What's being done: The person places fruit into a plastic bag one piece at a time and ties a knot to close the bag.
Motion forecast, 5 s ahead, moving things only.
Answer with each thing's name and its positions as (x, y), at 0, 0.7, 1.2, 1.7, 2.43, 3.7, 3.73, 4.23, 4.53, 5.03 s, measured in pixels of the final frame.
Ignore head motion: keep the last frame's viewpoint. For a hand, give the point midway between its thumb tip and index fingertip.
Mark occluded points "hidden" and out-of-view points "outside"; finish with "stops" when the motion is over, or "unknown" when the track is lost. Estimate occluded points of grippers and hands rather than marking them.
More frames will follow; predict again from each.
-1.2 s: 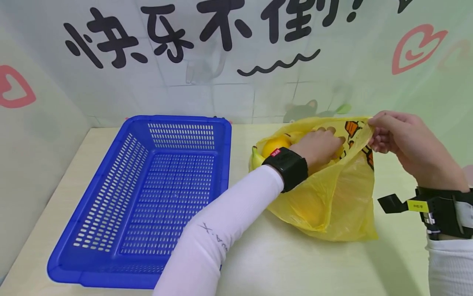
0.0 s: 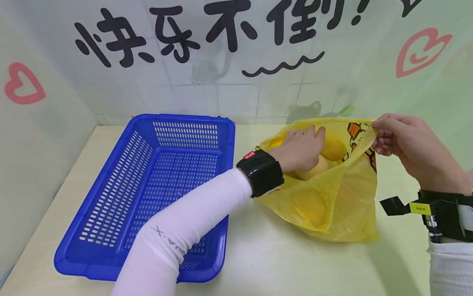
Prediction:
yellow plastic bag: (325, 187) (322, 181) (322, 181) (320, 181) (311, 180) (314, 149) (315, 153) (301, 162) (304, 155) (297, 156)
left hand: (315, 140) (275, 135) (268, 129) (267, 133) (250, 132) (229, 76) (226, 79) (214, 103) (213, 72) (220, 81)
right hand: (362, 128) (356, 127) (359, 127) (353, 135) (320, 198) (460, 61) (460, 61) (420, 82) (418, 68) (392, 78)

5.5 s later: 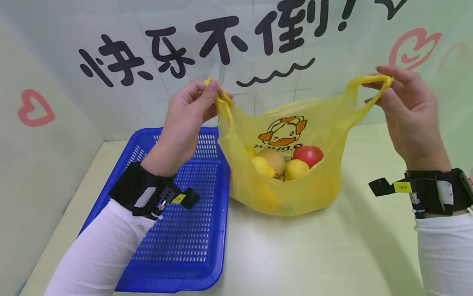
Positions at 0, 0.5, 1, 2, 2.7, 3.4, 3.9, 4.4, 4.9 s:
yellow plastic bag: (286, 164) (286, 172) (287, 169) (288, 169) (290, 167) (289, 173) (288, 176) (285, 180) (281, 180)
left hand: (219, 92) (218, 96) (245, 144) (251, 139) (244, 124) (256, 120) (261, 119) (269, 122) (278, 123)
right hand: (368, 84) (311, 140) (324, 130) unknown

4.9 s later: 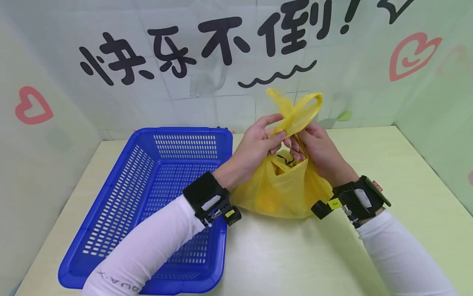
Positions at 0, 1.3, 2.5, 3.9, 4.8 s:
left hand: (280, 125) (281, 131) (274, 130) (279, 140) (278, 143)
right hand: (284, 126) (281, 131) (279, 132) (279, 134) (280, 151)

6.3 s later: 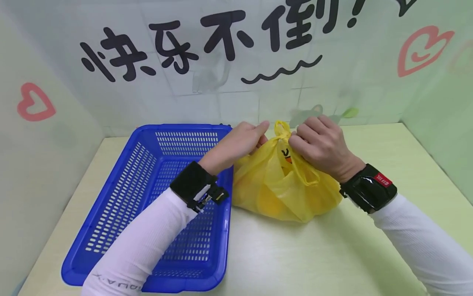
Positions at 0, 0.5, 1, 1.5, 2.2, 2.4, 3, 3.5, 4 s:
left hand: (263, 136) (276, 138) (279, 129) (272, 128) (258, 122) (255, 127) (239, 144) (226, 152) (221, 158)
right hand: (290, 136) (288, 136) (291, 134) (285, 140) (297, 125) (301, 128) (310, 144) (317, 160) (321, 167)

